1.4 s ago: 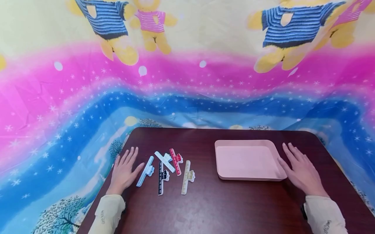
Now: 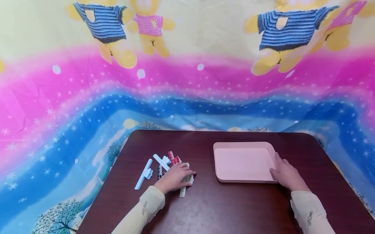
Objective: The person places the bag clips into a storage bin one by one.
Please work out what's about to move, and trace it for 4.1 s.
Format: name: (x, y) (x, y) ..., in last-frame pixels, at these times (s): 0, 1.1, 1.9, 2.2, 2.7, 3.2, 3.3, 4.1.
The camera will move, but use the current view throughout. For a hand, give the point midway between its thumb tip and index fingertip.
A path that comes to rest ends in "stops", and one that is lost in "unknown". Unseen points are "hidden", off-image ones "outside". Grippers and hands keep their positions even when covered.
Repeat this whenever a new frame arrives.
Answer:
beige patterned bag clip: (186, 180) (192, 163) (190, 156) (189, 160) (190, 159) (191, 156) (193, 156) (220, 151)
pink rectangular storage tray: (247, 162) (245, 162) (242, 162) (242, 162) (241, 162) (240, 162) (240, 162) (235, 163)
left hand: (196, 179) (191, 163) (190, 152) (190, 153) (192, 156) (193, 154) (195, 154) (223, 150)
right hand: (277, 162) (280, 162) (277, 162) (276, 162) (275, 162) (274, 163) (273, 163) (267, 162)

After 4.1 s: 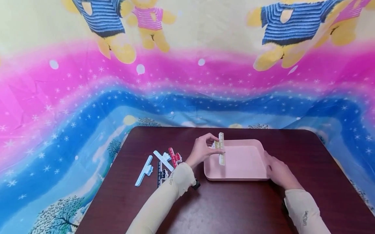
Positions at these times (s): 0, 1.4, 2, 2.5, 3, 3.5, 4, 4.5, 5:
beige patterned bag clip: (221, 148) (241, 151) (243, 156) (245, 158) (246, 160) stops
left hand: (224, 147) (246, 149) (248, 152) (249, 155) (248, 159) (249, 160) (250, 158) (249, 155) (222, 147)

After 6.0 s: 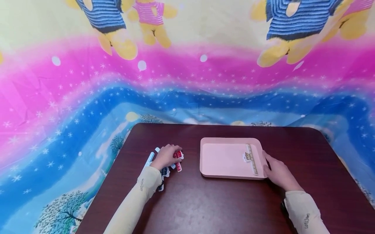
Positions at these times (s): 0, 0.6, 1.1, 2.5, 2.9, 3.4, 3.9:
red patterned bag clip: (178, 159) (178, 158) (180, 151) (181, 145) (182, 144) (185, 145) (195, 143)
left hand: (184, 156) (185, 155) (186, 148) (182, 138) (182, 140) (186, 143) (197, 141)

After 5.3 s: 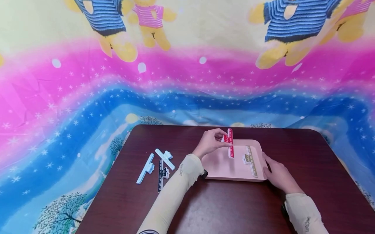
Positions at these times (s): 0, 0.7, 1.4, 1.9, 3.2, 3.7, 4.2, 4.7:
red patterned bag clip: (230, 142) (235, 149) (234, 154) (232, 157) (237, 158) stops
left hand: (232, 142) (238, 149) (239, 153) (236, 156) (238, 159) (240, 159) (240, 159) (225, 146)

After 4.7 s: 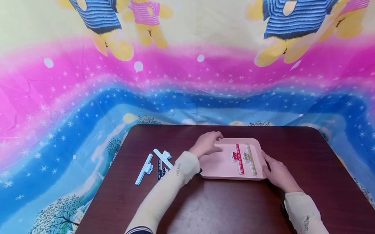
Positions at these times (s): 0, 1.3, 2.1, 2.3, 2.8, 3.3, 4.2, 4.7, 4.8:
pale blue-white bag clip: (164, 158) (166, 159) (166, 153) (168, 152) (172, 144) (173, 144) (174, 146) (177, 144) (178, 145)
left hand: (225, 145) (170, 155) (171, 147) (172, 146) (172, 145) (171, 142) (174, 144) (177, 145) (179, 145)

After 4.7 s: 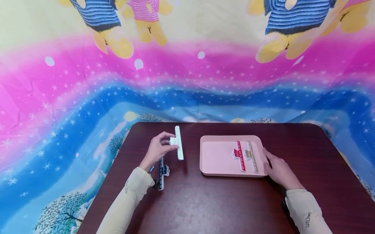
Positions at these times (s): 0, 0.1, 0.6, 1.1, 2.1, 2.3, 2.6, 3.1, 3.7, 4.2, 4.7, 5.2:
pale blue-white bag clip: (178, 142) (179, 142) (193, 145) (210, 146) (224, 146) (226, 146) (228, 147) (228, 150) (228, 153) stops
left hand: (178, 142) (180, 143) (194, 146) (211, 146) (226, 147) (228, 147) (230, 148) (230, 150) (229, 153) (227, 155) stops

